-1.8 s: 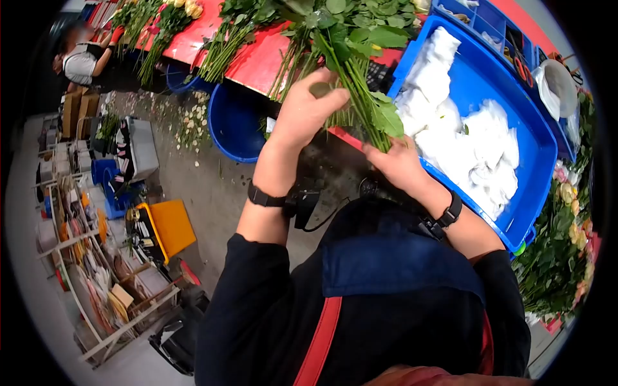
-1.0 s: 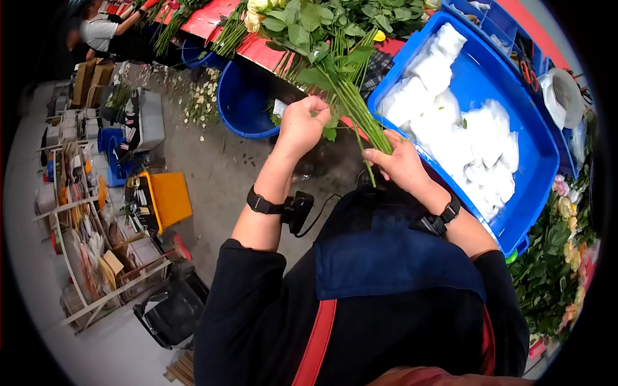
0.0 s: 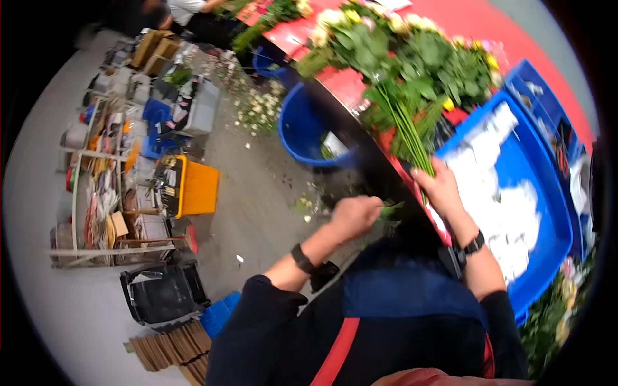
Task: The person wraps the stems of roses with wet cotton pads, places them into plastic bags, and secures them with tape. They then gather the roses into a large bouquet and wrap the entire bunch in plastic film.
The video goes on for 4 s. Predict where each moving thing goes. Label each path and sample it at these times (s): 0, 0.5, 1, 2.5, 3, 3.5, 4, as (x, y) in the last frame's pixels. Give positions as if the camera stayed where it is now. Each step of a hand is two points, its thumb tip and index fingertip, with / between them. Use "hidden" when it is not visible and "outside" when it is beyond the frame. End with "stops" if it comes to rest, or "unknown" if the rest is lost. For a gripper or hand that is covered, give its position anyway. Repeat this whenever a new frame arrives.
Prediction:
bunch of roses: (381, 82) (367, 115) (371, 124) (431, 255) (481, 260) (484, 265) (483, 271)
white wet cotton pad: hidden hidden hidden (517, 258) (530, 269) (523, 263) (515, 257)
left hand: (379, 213)/(379, 203) (418, 173)/(417, 162) (425, 196)/(421, 195) (472, 245)/(462, 240) (512, 259)/(505, 258) (517, 249)/(513, 245) (519, 252)/(514, 251)
right hand: (414, 171)/(416, 170) (408, 192)/(417, 182) (413, 200)/(420, 188) (522, 254)/(523, 257) (535, 274)/(533, 268) (526, 269)/(525, 263) (509, 265)/(516, 256)

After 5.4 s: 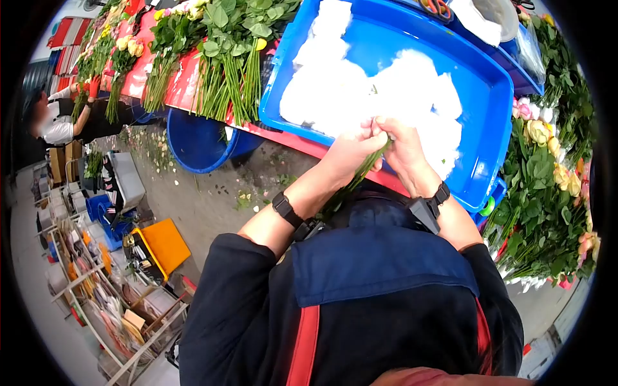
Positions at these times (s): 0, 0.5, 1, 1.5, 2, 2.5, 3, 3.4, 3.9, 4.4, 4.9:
bunch of roses: (343, 193) (272, 176) (254, 170) (262, 174) (218, 189) (225, 189) (211, 196) (203, 198) (227, 189) (258, 215) (339, 261)
white wet cotton pad: (386, 111) (310, 89) (307, 96) (360, 120) (349, 110) (353, 116) (334, 93) (324, 89) (310, 76) (364, 81) (402, 142)
clear plastic bag: hidden hidden (361, 123) (358, 130) (356, 112) (348, 128) (335, 101) (315, 107) (306, 103) (351, 98) (394, 161)
left hand: (384, 134)/(386, 145) (300, 95)/(300, 94) (283, 104)/(289, 109) (304, 129)/(309, 134) (298, 119)/(299, 118) (291, 131)/(298, 131) (271, 124)/(272, 116) (259, 138)/(253, 124) (234, 115)/(235, 103) (287, 162)/(296, 149) (391, 232)/(392, 205)
right hand: (379, 120)/(368, 122) (412, 117)/(420, 104) (332, 133)/(337, 134) (324, 126)/(324, 121) (336, 97)/(337, 98) (295, 122)/(299, 120) (310, 110)/(310, 110) (270, 131)/(270, 133) (273, 157)/(274, 155) (271, 182)/(274, 181) (393, 225)/(391, 216)

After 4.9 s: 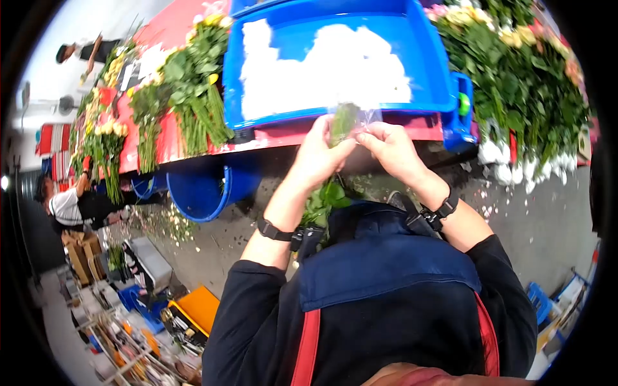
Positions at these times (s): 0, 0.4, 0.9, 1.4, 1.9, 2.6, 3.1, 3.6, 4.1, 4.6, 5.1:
bunch of roses: (326, 198) (406, 199) (455, 205) (483, 209) (439, 199) (456, 199) (533, 89) (511, 78) (435, 42) hidden hidden
bunch of roses: (203, 85) (203, 85) (203, 85) (203, 85) (203, 85) (203, 85) (203, 85) (203, 85) (200, 75) (163, 70) (144, 99)
white wet cotton pad: (351, 95) (405, 126) (466, 146) (479, 175) (471, 164) (458, 149) (480, 156) (500, 162) hidden hidden hidden
clear plastic bag: (351, 111) (404, 131) (463, 150) (477, 177) (470, 167) (460, 153) (482, 156) (499, 159) hidden hidden hidden
left hand: (356, 141)/(347, 122) (424, 159)/(411, 155) (469, 179)/(459, 174) (487, 198)/(475, 194) (454, 177)/(447, 168) (461, 170)/(453, 165) (538, 171)/(540, 165) (247, 88)/(246, 89) (212, 89)/(202, 90) (186, 88)/(173, 94) (160, 99)/(152, 106)
right hand: (359, 138)/(356, 136) (434, 190)/(436, 187) (480, 188)/(480, 187) (476, 167)/(478, 159) (481, 164)/(475, 171) (482, 180)/(475, 184) (521, 163)/(522, 160) (514, 139)/(519, 143) (377, 87)/(376, 76) (173, 73)/(182, 74) (178, 145)/(181, 143)

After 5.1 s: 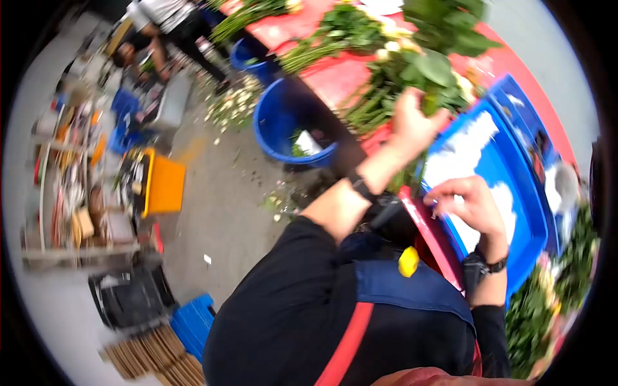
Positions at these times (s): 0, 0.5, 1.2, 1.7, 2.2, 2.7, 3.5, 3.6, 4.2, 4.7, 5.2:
bunch of roses: (430, 77) (446, 102) (451, 162) (431, 160) (418, 156) (423, 162) (420, 158) (412, 153) (376, 144) (430, 233) (456, 252)
yellow rose petal: hidden (438, 124) (434, 192) (422, 183) (412, 181) (413, 191) (428, 199) (420, 246) hidden hidden hidden
left hand: (445, 111)/(429, 96) (457, 142)/(451, 137) (431, 208)/(416, 207) (409, 211)/(411, 199) (410, 208)/(412, 194) (417, 220)/(421, 198) (416, 215)/(421, 193) (411, 211)/(414, 190) (397, 203)/(392, 185) (446, 244)/(437, 233) (472, 240)/(466, 238)
right hand: (440, 198)/(439, 196) (426, 213)/(428, 195) (440, 214)/(453, 200) (434, 204)/(441, 202) (416, 213)/(427, 183) (427, 215)/(424, 187) (431, 207)/(439, 207) (440, 238)/(444, 208) (419, 235)/(417, 222) (490, 234)/(488, 232) (499, 224)/(498, 222)

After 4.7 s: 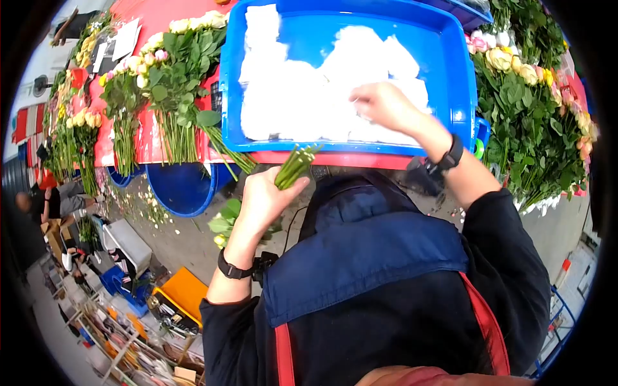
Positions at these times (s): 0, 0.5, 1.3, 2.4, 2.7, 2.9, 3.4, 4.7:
bunch of roses: (253, 214) (302, 196) (316, 187) (305, 193) (309, 184) (309, 174) (240, 208) (226, 229)
white wet cotton pad: hidden (364, 77) (374, 89) (326, 98) (324, 89) (315, 79) (227, 108) (237, 132)
left hand: (304, 182)/(289, 179) (336, 140)/(328, 145) (346, 123)/(341, 133) (311, 111)/(331, 124) (326, 110)/(336, 116) (319, 104)/(329, 118) (218, 126)/(231, 124) (241, 147)/(234, 143)
right hand: (355, 106)/(353, 104) (371, 73)/(369, 71) (380, 66)/(370, 70) (314, 114)/(303, 108) (317, 91)/(303, 81) (312, 95)/(301, 93) (244, 110)/(248, 109) (255, 186)/(252, 179)

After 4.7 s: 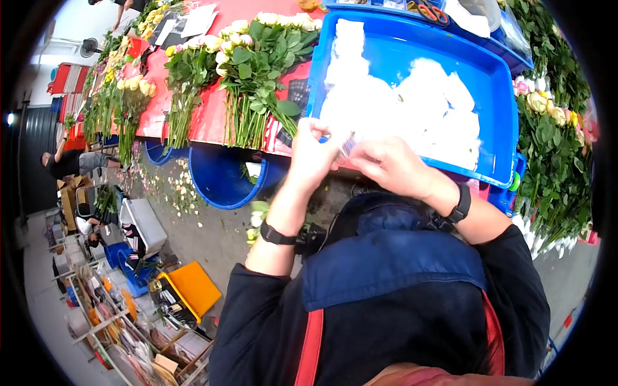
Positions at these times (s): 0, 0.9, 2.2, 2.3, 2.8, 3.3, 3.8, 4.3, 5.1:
bunch of roses: (304, 207) (350, 220) (483, 279) (481, 285) (470, 260) (468, 274) (486, 259) (571, 193) (553, 158)
white wet cotton pad: (340, 118) (403, 121) (525, 249) (525, 252) (516, 221) (507, 262) (526, 241) hidden hidden
clear plastic bag: (346, 140) (388, 134) (511, 242) (510, 244) (499, 213) (489, 253) (516, 234) (546, 253) (518, 226)
left hand: (343, 131)/(333, 127) (397, 163)/(395, 153) (510, 267)/(504, 263) (509, 268)/(503, 265) (503, 238)/(496, 232) (493, 272)/(490, 264) (510, 246)/(512, 242) (560, 260)/(565, 256) (297, 118)/(286, 121)
right hand: (356, 165)/(355, 158) (401, 159)/(396, 157) (517, 261)/(518, 252) (514, 258)/(520, 245) (498, 239)/(497, 237) (522, 256)/(515, 240) (522, 262)/(515, 264) (542, 248)/(546, 246) (537, 204)/(549, 199)

